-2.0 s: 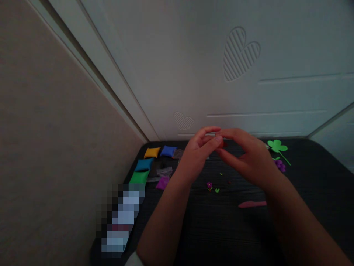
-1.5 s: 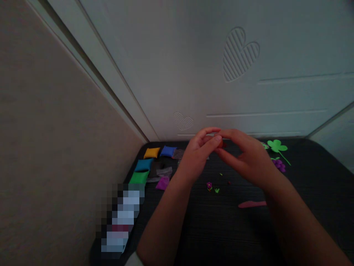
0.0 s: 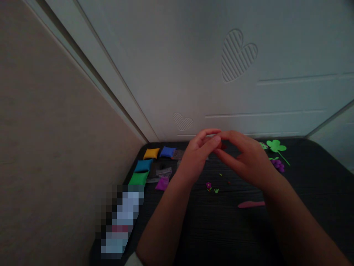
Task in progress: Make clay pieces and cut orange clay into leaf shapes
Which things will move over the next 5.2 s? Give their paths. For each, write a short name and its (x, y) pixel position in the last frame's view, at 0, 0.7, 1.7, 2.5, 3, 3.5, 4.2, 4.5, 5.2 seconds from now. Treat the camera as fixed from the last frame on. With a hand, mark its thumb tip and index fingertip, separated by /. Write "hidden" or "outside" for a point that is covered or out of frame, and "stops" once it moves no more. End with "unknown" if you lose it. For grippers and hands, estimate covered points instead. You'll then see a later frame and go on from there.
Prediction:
left hand: (220, 138)/(222, 132) (218, 138)/(216, 127) (217, 148)/(214, 123) (219, 153)/(218, 126) (218, 147)/(213, 122) (219, 144)/(215, 123) stops
right hand: (216, 150)/(213, 143) (217, 149)/(214, 138) (219, 154)/(218, 136) (221, 152)/(214, 139) (219, 153)/(216, 137) (222, 149)/(217, 136) (221, 151)/(216, 137) stops

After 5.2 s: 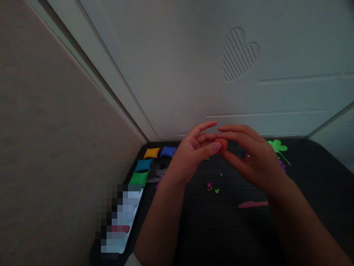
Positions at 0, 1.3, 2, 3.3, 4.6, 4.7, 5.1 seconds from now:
left hand: (221, 146)/(217, 124) (223, 147)/(222, 126) (220, 145)/(221, 127) (228, 144)/(229, 132) (226, 145)/(225, 130) stops
right hand: (223, 150)/(217, 138) (218, 157)/(212, 141) (219, 157)/(212, 140) (216, 153)/(210, 146) (217, 152)/(212, 144) stops

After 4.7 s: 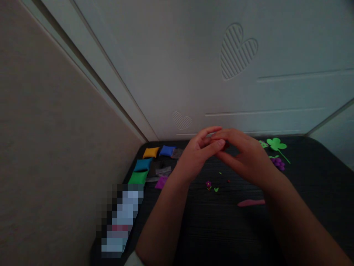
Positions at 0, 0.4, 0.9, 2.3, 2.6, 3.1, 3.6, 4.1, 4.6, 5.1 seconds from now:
orange clay ball: (225, 146) (225, 146) hidden hidden hidden hidden (213, 141) stops

